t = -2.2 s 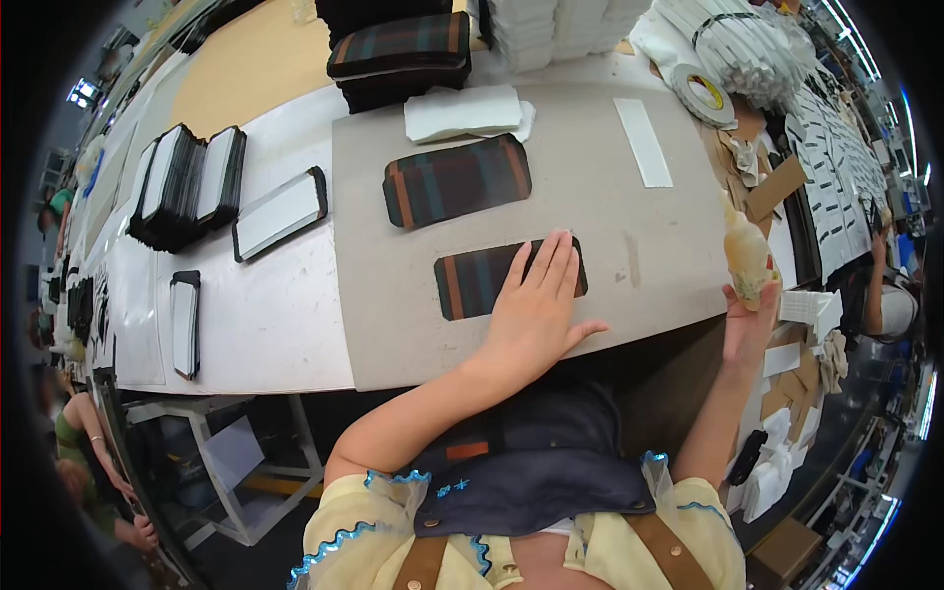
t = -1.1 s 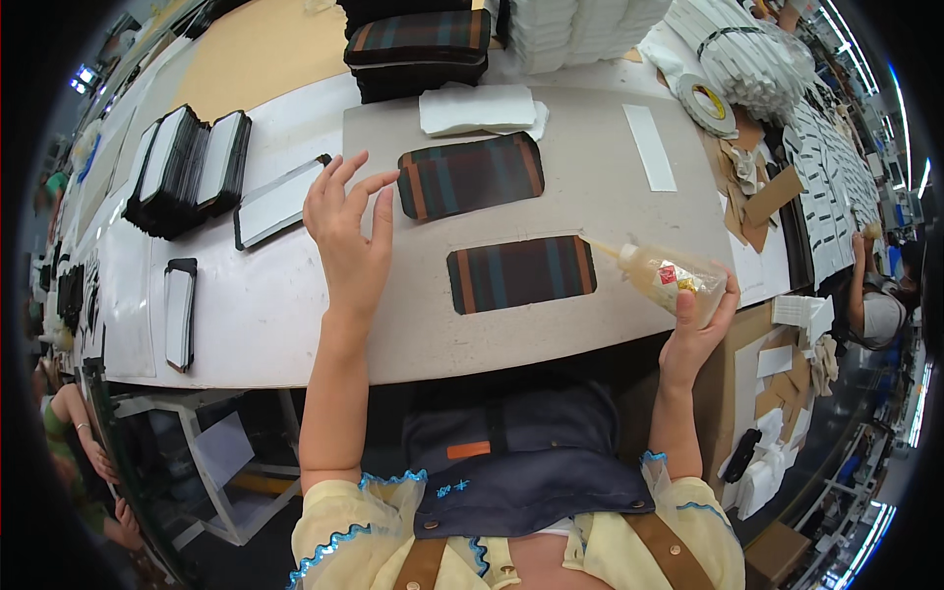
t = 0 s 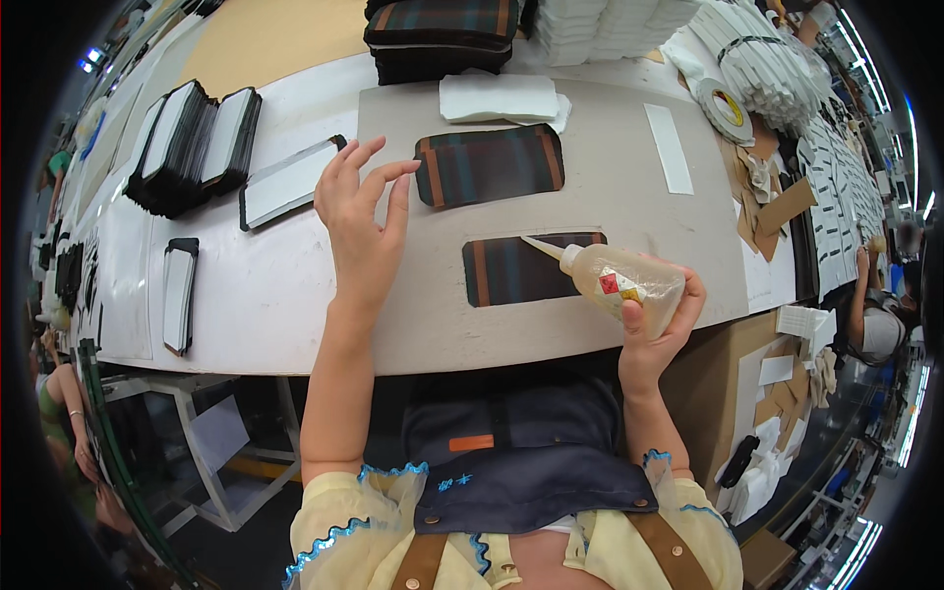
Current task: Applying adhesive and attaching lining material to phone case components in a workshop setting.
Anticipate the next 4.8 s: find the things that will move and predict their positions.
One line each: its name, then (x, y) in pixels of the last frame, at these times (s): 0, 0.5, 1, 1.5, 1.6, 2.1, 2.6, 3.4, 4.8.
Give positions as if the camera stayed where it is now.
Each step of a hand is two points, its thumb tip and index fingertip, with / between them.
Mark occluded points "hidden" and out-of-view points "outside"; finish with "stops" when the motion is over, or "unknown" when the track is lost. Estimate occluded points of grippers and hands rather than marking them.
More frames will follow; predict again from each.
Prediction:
translucent glue squeeze bottle: (619, 280) (580, 245) (576, 203) (606, 248) (658, 224) (696, 211) (696, 248) (685, 343) (733, 267)
right hand: (620, 301)/(674, 264) (591, 263)/(632, 191) (590, 205)/(609, 142) (635, 245)/(625, 186) (711, 216)/(672, 178) (730, 207)/(722, 179) (730, 243)/(724, 208) (697, 363)/(721, 335) (756, 270)/(783, 266)

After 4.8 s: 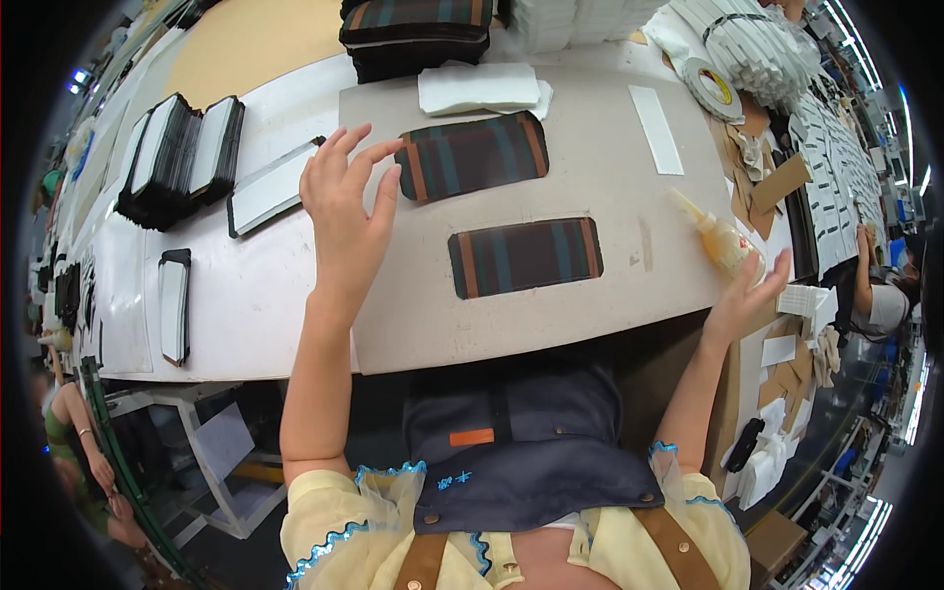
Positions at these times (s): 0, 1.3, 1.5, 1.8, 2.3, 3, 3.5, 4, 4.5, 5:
thin white lining sheet: (478, 87) (543, 60) (520, 178) (548, 238) (553, 239) (526, 255) (528, 252) (525, 254) (530, 264) (530, 264)
left hand: (390, 167)/(394, 148) (503, 141)/(504, 107) (507, 158)/(529, 147) (534, 220)/(570, 209) (499, 254)/(494, 254) (469, 289)/(443, 287) (468, 288)/(446, 266) (468, 285)/(490, 252) (460, 281)/(468, 246) (519, 323)/(491, 237)
right hand: (751, 248)/(779, 243) (581, 102)/(586, 92) (532, 231)/(544, 202) (604, 253)/(587, 179) (590, 256)/(591, 241) (566, 276)/(596, 263) (566, 271)/(595, 258) (580, 252)/(597, 254) (592, 245)/(607, 225) (552, 305)/(574, 225)

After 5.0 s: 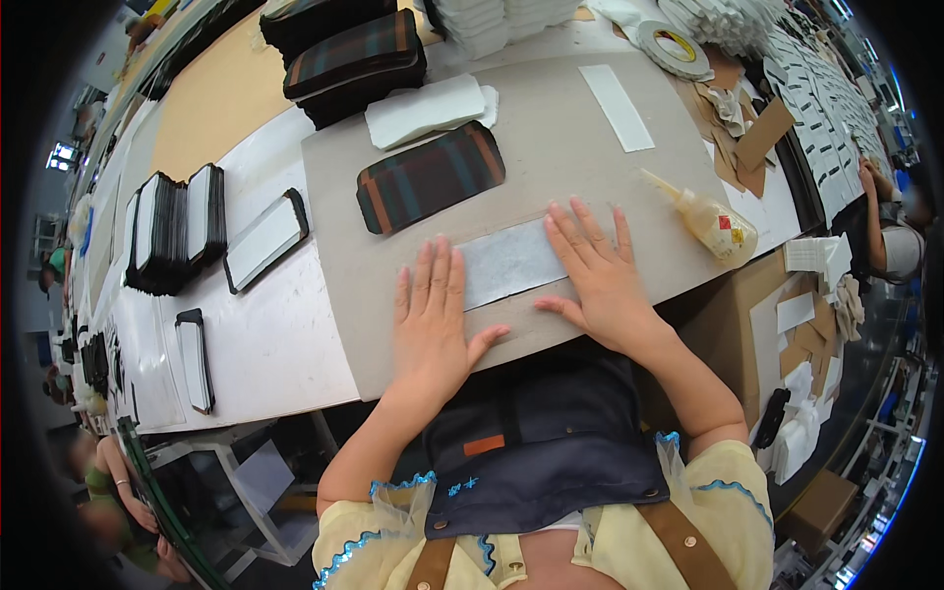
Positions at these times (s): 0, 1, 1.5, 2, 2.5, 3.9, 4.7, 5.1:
stiff white rectangular strip: (618, 106) (614, 92) (480, 238) (480, 245) (498, 263) stops
left hand: (507, 330)/(463, 252) (525, 331)/(496, 255) (429, 260)/(406, 217) (432, 268)/(428, 246) (427, 303)/(418, 283) (434, 308)/(425, 278) (514, 334)/(510, 274) (530, 341)/(495, 264)
right hand: (537, 307)/(543, 224) (645, 128)/(647, 128) (592, 218)/(588, 202) (528, 266)/(515, 199) (537, 280)/(519, 230) (553, 238)/(537, 204) (569, 259)/(559, 229) (536, 298)/(521, 248)

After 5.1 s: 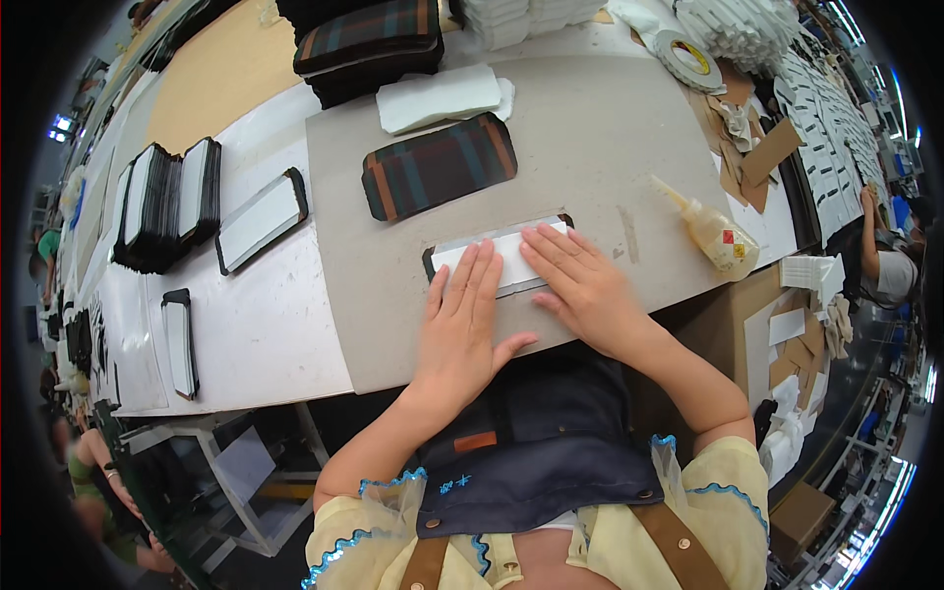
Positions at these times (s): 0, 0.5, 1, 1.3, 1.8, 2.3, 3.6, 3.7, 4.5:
dark plaid case panel: (501, 258) (501, 258) (508, 260) (511, 270) (257, 224) stops
thin white lining sheet: (501, 258) (501, 258) (508, 261) (509, 271) (257, 224) stops
stiff white rectangular strip: (503, 258) (503, 258) (508, 260) (513, 271) (257, 225) stops
dark plaid case panel: (440, 165) (440, 165) (440, 165) (440, 165) (440, 165) (438, 165) (497, 261) stops
left hand: (530, 340)/(501, 260) (502, 367)/(467, 287) (481, 316)/(431, 253) (446, 276)/(412, 252) (206, 239)/(205, 240) (249, 220)/(231, 200) (428, 259)/(415, 222) (432, 265)/(417, 223) (431, 296)/(431, 258)
right hand: (538, 297)/(528, 245) (559, 315)/(551, 269) (567, 217)/(575, 214) (582, 236)/(597, 233) (551, 182)/(560, 169) (494, 147)/(521, 154) (551, 247)/(574, 243) (553, 252)/(578, 249) (557, 257)/(564, 234)

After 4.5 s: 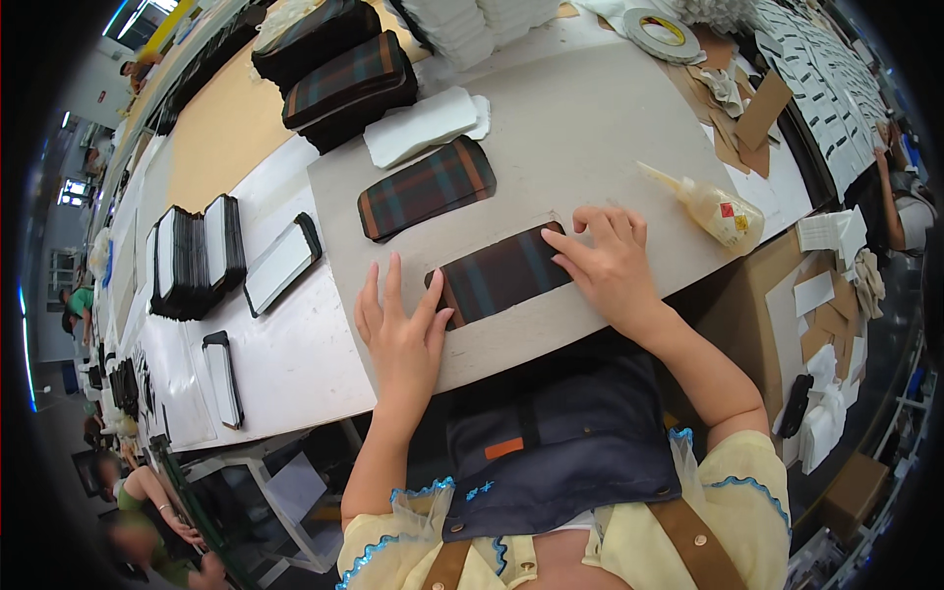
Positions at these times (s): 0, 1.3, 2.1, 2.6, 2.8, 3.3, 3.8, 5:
translucent glue squeeze bottle: (721, 214) (727, 219) (661, 244) (655, 248) (632, 254) (563, 269) (522, 224) (649, 153)
left hand: (444, 313)/(438, 277) (543, 364)/(532, 296) (341, 237)/(350, 225) unknown
right hand: (558, 259)/(560, 236) (753, 239)/(757, 190) (665, 259)/(706, 213) (660, 260)/(700, 220) (635, 269)/(679, 225) (554, 296)/(601, 230) (526, 240)/(543, 147) (696, 134)/(657, 106)

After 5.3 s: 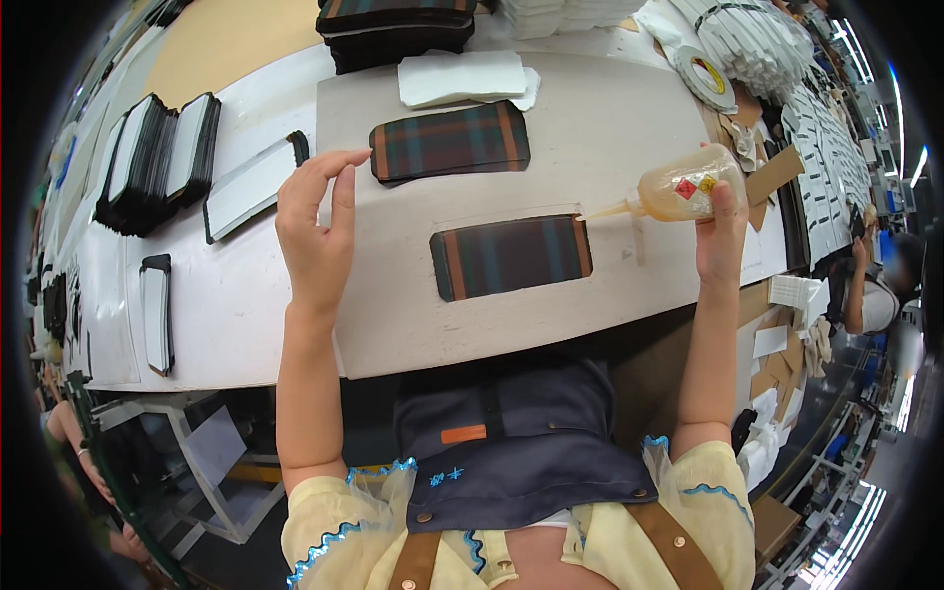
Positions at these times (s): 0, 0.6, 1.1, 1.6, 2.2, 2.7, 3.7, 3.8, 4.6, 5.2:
translucent glue squeeze bottle: (687, 186) (682, 218) (697, 302) (663, 337) (580, 342) (733, 239) (724, 234) stops
thin white lining sheet: (462, 77) (462, 77) (462, 77) (462, 77) (462, 77) (462, 77) (438, 78) (466, 53) (570, 248) (516, 252)
left hand: (347, 169)/(359, 158) (344, 170)/(358, 158) (341, 167)/(354, 156) (343, 167)/(354, 156) (347, 167)/(358, 158) (349, 170)/(362, 161) (407, 125)/(412, 91) (414, 129)/(416, 92) (536, 241)/(548, 230) (456, 282)/(440, 275)
right hand: (723, 177)/(710, 149) (712, 210)/(701, 168) (724, 319)/(722, 283) (669, 360)/(702, 324) (565, 380)/(632, 329) (761, 265)/(749, 240) (439, 84)/(447, 85) (480, 42)/(480, 50) (574, 292)/(583, 196) (564, 269)/(586, 262)

